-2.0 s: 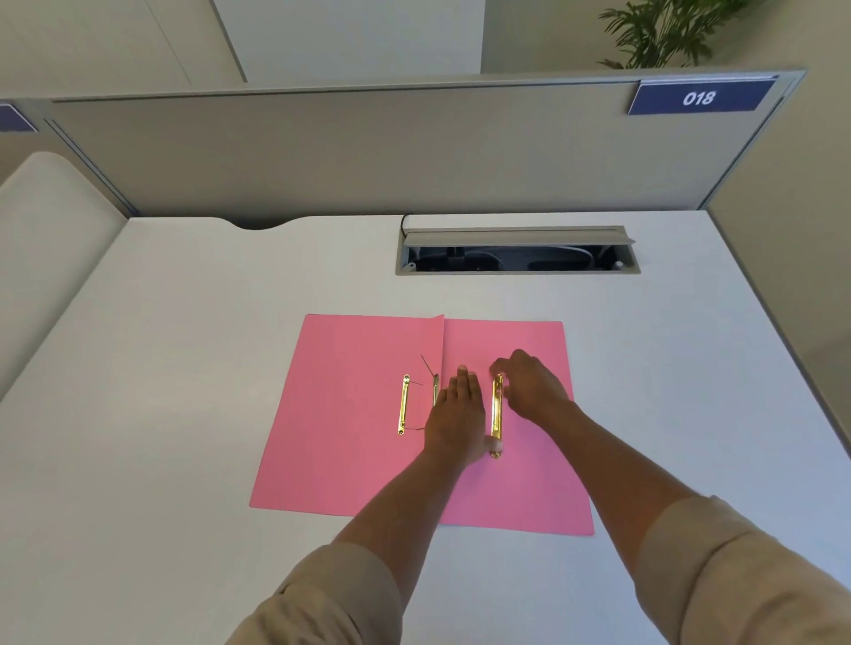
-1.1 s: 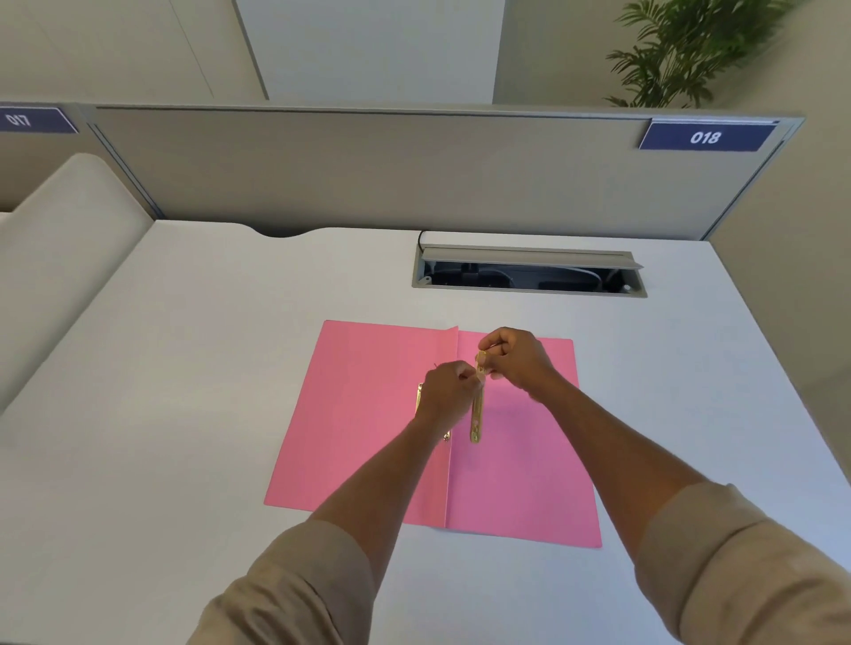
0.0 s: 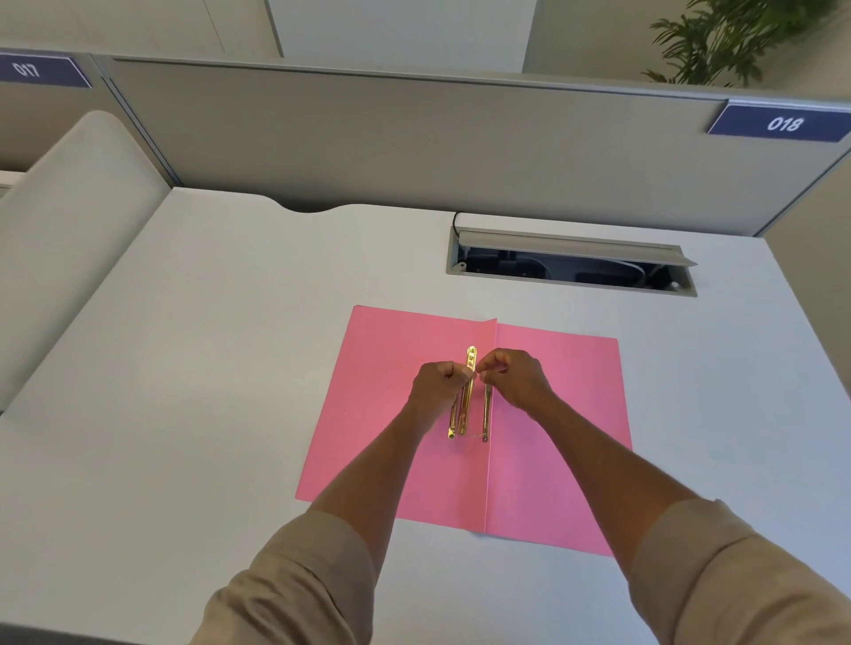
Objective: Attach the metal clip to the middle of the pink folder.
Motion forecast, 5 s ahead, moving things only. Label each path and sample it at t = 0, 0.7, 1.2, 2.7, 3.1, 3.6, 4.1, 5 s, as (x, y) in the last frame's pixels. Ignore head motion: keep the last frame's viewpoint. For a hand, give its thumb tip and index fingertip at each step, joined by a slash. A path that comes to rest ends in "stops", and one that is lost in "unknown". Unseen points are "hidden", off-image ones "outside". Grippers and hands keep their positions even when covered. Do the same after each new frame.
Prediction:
gold metal clip bar: (467, 391) (475, 394) (476, 391) (483, 407) (487, 411) stops
left hand: (464, 375)/(470, 383) (472, 377)/(479, 382) (477, 372)/(482, 378) (480, 391)/(481, 395) (484, 399)/(484, 401) (482, 403)/(481, 401) (484, 399)/(486, 400) (484, 409)/(485, 403)
right hand: (481, 375)/(478, 373) (489, 401)/(488, 394) (478, 434)/(474, 432) (489, 419)/(487, 427) (490, 419)/(492, 429) (506, 413)/(500, 417) (494, 374)/(492, 373) (495, 372)/(494, 372)

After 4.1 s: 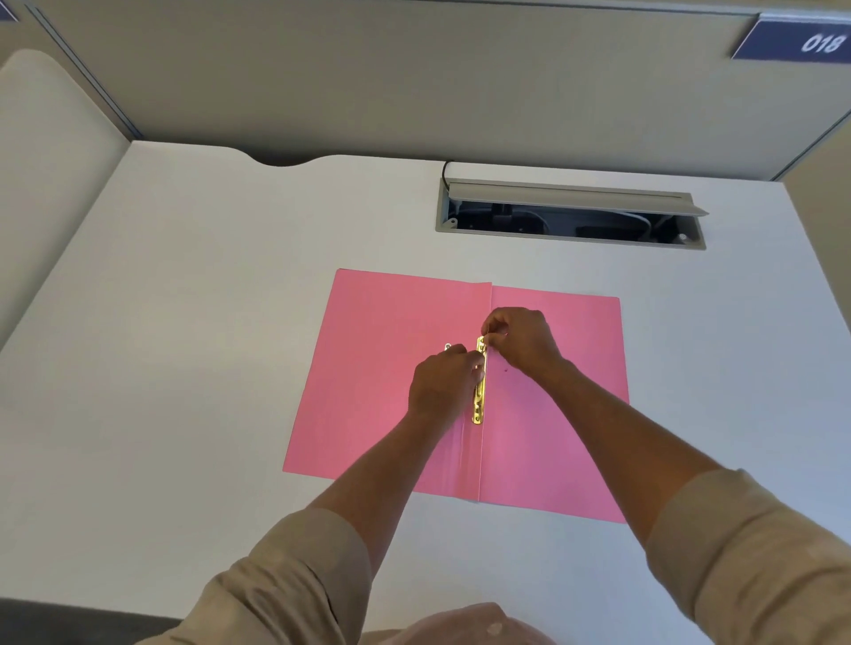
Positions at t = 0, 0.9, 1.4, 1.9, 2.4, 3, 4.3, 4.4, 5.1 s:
left hand: (475, 366)/(477, 366) (474, 376)/(476, 370) (472, 375)/(476, 359) (465, 373)/(470, 360) (463, 372)/(472, 353) (460, 382)/(470, 366) (458, 378)/(468, 370) (461, 378)/(468, 376) (459, 380)/(465, 383)
right hand: (486, 339)/(484, 339) (487, 337)/(486, 338) (490, 337)/(490, 338) (491, 336)/(484, 339) (485, 336)/(487, 333) (483, 335)/(487, 332) (501, 383)/(504, 391) (494, 384)/(500, 397) (494, 417)/(492, 415)

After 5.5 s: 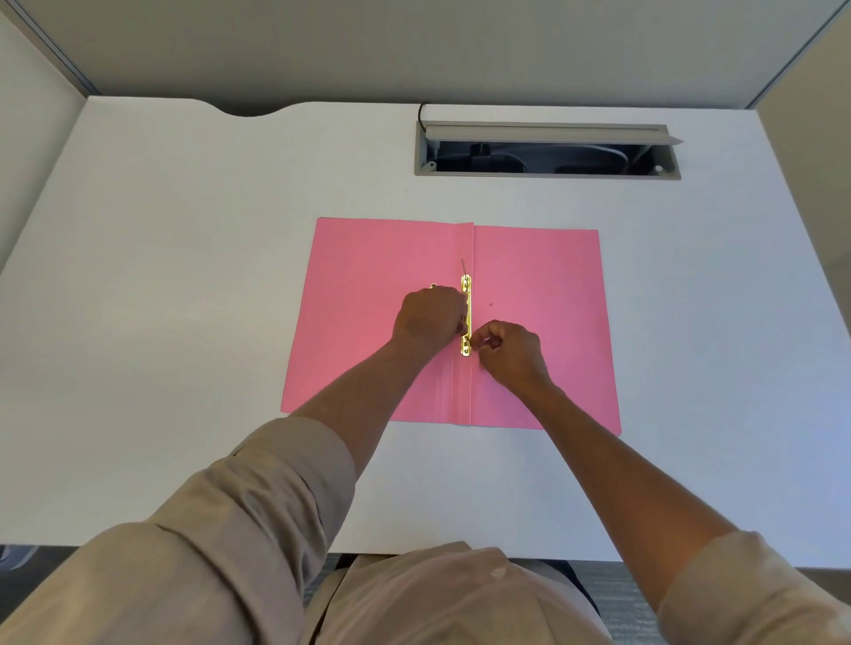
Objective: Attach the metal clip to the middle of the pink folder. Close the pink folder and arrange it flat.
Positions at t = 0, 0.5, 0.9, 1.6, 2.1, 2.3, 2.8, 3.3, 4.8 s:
left hand: (451, 320)/(454, 318) (453, 325)/(449, 322) (461, 334)/(451, 321) (461, 333)/(450, 320) (461, 333)/(452, 317) (460, 332)/(450, 322) (453, 329)/(454, 324) (405, 320)/(412, 319) (313, 259)/(301, 294)
right hand: (487, 349)/(474, 345) (482, 355)/(467, 353) (482, 361)/(467, 355) (476, 365)/(465, 359) (477, 370)/(464, 367) (483, 370)/(470, 365) (521, 343)/(523, 324) (521, 333)/(548, 299) (520, 332)/(545, 298)

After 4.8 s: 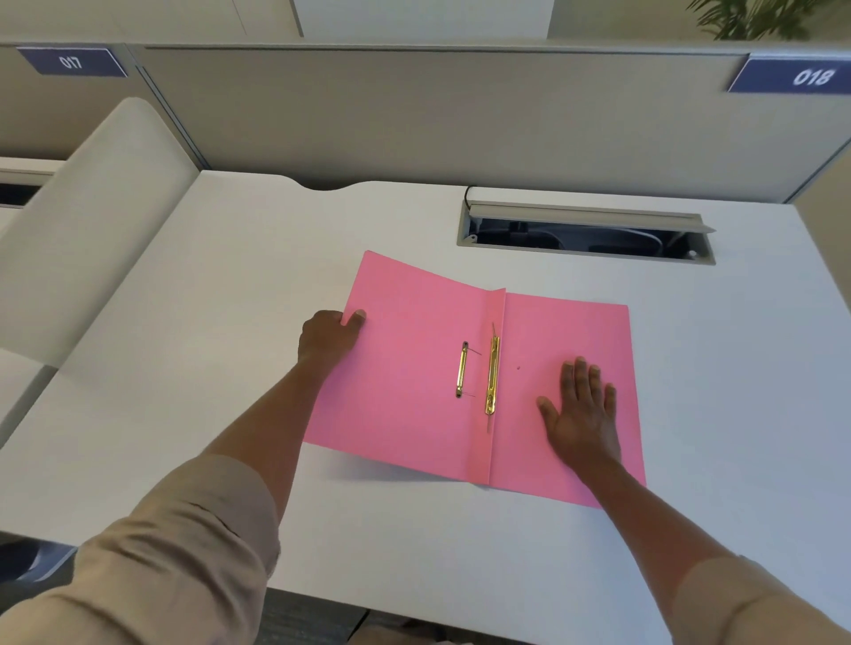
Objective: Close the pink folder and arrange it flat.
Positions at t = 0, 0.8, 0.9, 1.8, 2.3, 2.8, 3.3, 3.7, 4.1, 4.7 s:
pink folder: (484, 382) (497, 390) (500, 391) (567, 397) (603, 401) (592, 398) (588, 398) (588, 398) (582, 400) (549, 392)
left hand: (359, 312)/(344, 341) (417, 279)/(399, 301) (441, 274)/(429, 308) (635, 340)/(626, 362) (667, 387)/(665, 393) (667, 399)/(663, 407) (632, 410)/(627, 407) (566, 413)/(554, 365) (536, 400)/(525, 352) (496, 360)/(492, 327)
right hand: (546, 397)/(573, 366) (548, 399)/(574, 367) (549, 399)/(575, 367) (606, 416)/(628, 378) (679, 414)/(687, 384) (677, 419)/(689, 385) (667, 414)/(687, 385) (652, 416)/(686, 383) (653, 417)/(660, 396) (611, 400)/(633, 380)

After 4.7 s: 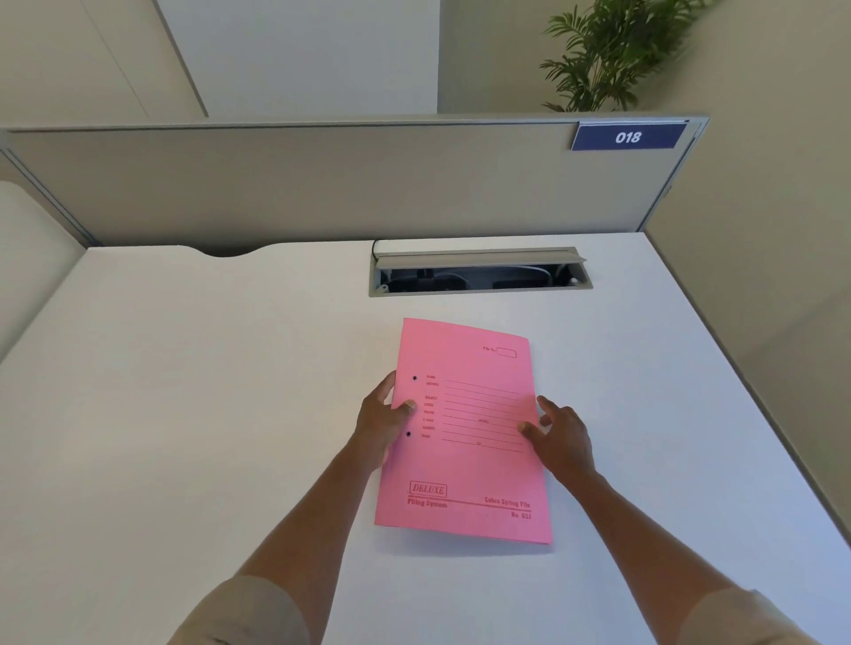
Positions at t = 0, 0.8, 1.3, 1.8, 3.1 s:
pink folder: (464, 426) (315, 340) (305, 317) (316, 321) (315, 322)
left hand: (411, 403)/(405, 371) (260, 332)/(245, 311) (256, 312)/(241, 300) (266, 314)/(249, 298) (299, 326)/(285, 300)
right hand: (521, 423)/(538, 400) (371, 331)/(372, 309) (354, 312)/(358, 292) (360, 318)/(374, 296) (336, 323)/(347, 296)

